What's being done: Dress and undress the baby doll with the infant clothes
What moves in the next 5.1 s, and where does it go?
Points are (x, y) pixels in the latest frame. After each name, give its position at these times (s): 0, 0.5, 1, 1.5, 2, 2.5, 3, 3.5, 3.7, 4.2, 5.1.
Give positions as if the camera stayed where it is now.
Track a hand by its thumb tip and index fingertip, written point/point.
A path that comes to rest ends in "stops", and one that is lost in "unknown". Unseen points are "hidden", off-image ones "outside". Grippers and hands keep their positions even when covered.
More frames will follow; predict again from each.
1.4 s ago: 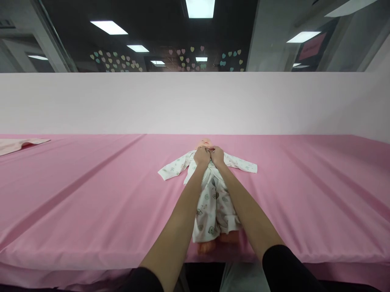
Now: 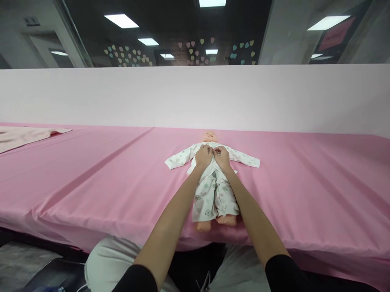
white patterned baby shirt: (213, 158) (213, 159) (211, 159) (211, 158) (211, 159) (211, 158) (211, 158) (210, 155) (210, 155) (186, 160) (186, 160)
left hand: (211, 148)/(211, 150) (211, 153)/(213, 152) (208, 156)/(210, 151) (211, 158)/(212, 159) (210, 159)/(211, 161) (210, 159)/(212, 160) (211, 161)/(213, 156) (175, 156)/(170, 152) (190, 152)/(189, 147) (205, 157)/(206, 147) (197, 187)/(199, 186)
right hand: (215, 150)/(214, 151) (216, 153)/(213, 153) (214, 156)/(211, 153) (215, 158)/(214, 158) (214, 159)/(214, 160) (215, 160)/(213, 161) (214, 158)/(214, 159) (256, 155)/(256, 151) (233, 152)/(234, 145) (214, 153)/(216, 147) (216, 175)/(219, 175)

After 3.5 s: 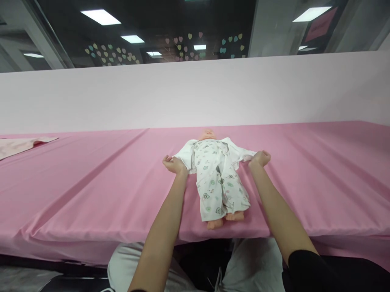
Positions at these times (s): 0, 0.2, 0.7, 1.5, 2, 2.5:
white patterned baby shirt: (211, 152) (212, 152) (188, 159) stops
white patterned baby pants: (221, 185) (221, 185) (221, 185) (222, 192) (220, 197) (220, 203)
left hand: (175, 156)/(169, 153) (191, 151)/(189, 145) (206, 155)/(206, 145) (202, 186)/(204, 185) (212, 195)/(212, 193) (216, 216)/(213, 195)
right hand: (256, 148)/(257, 145) (234, 147)/(235, 140) (214, 149)/(216, 144) (219, 172)/(222, 171) (229, 209)/(230, 178) (230, 219)/(231, 194)

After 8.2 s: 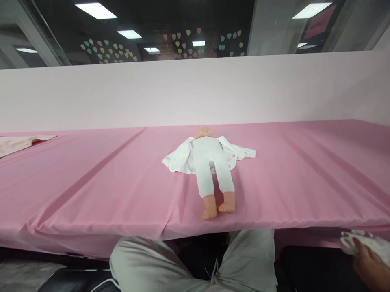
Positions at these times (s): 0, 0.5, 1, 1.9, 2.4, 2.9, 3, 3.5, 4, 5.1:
white patterned baby shirt: (185, 157) (185, 157) (185, 157) (188, 158) (186, 164) (184, 165) stops

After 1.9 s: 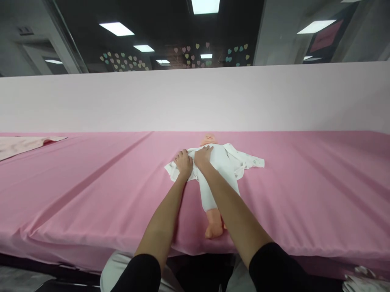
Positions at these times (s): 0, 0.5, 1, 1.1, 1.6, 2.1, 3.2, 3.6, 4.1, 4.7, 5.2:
white patterned baby shirt: (193, 165) (190, 171) (187, 173) (187, 173) (187, 174) (187, 174) (186, 176) (185, 175) (185, 176) (185, 176) (189, 176)
left hand: (188, 157)/(186, 153) (186, 161)/(175, 156) (179, 164)/(169, 156) (179, 165)/(168, 155) (176, 165)/(160, 157) (175, 167)/(164, 158) (174, 169)/(168, 160) (172, 168)/(168, 159) (172, 167)/(171, 158) (172, 167)/(172, 158) (181, 163)/(182, 160)
right hand: (197, 155)/(201, 150) (188, 160)/(191, 155) (185, 162)/(184, 158) (185, 163)/(184, 158) (189, 165)/(183, 158) (189, 160)/(182, 156) (186, 163)/(181, 159) (188, 163)/(181, 157) (189, 163)/(181, 156) (189, 161)/(182, 155) (186, 159)/(184, 152)

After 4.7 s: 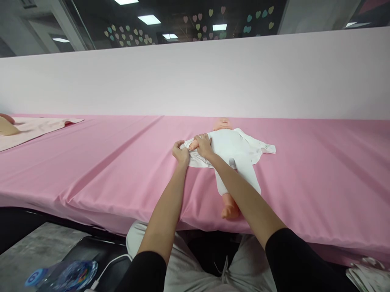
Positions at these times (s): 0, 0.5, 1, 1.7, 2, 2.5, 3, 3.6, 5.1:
baby doll: (232, 153) (231, 153) (232, 153) (231, 153) (231, 153) (231, 153) (231, 153) (226, 154) (211, 143)
white patterned baby shirt: (196, 160) (201, 160) (201, 160) (202, 161) (200, 161) (200, 160) (199, 160) (245, 151) (235, 153)
left hand: (184, 151)/(184, 142) (192, 147)/(194, 144) (194, 144)/(195, 143) (195, 142)/(193, 143) (192, 143)/(184, 141) (181, 144)/(182, 144) (181, 143)/(181, 143) (217, 148)/(216, 151) (199, 144)/(192, 140)
right hand: (201, 146)/(194, 139) (198, 144)/(196, 136) (197, 145)/(194, 137) (197, 145)/(193, 137) (196, 146)/(193, 138) (196, 145)/(193, 137) (197, 144)/(194, 135) (218, 137)/(221, 132) (247, 144)/(251, 144)

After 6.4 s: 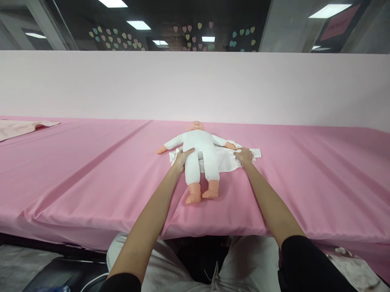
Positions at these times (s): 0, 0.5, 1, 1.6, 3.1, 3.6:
baby doll: (199, 146) (199, 147) (199, 146) (199, 146) (171, 126) (162, 139)
right hand: (235, 153)/(237, 151) (236, 153)/(237, 150) (235, 154)/(238, 147) (237, 155)/(238, 148) (183, 123)/(180, 123) (170, 134)/(168, 135)

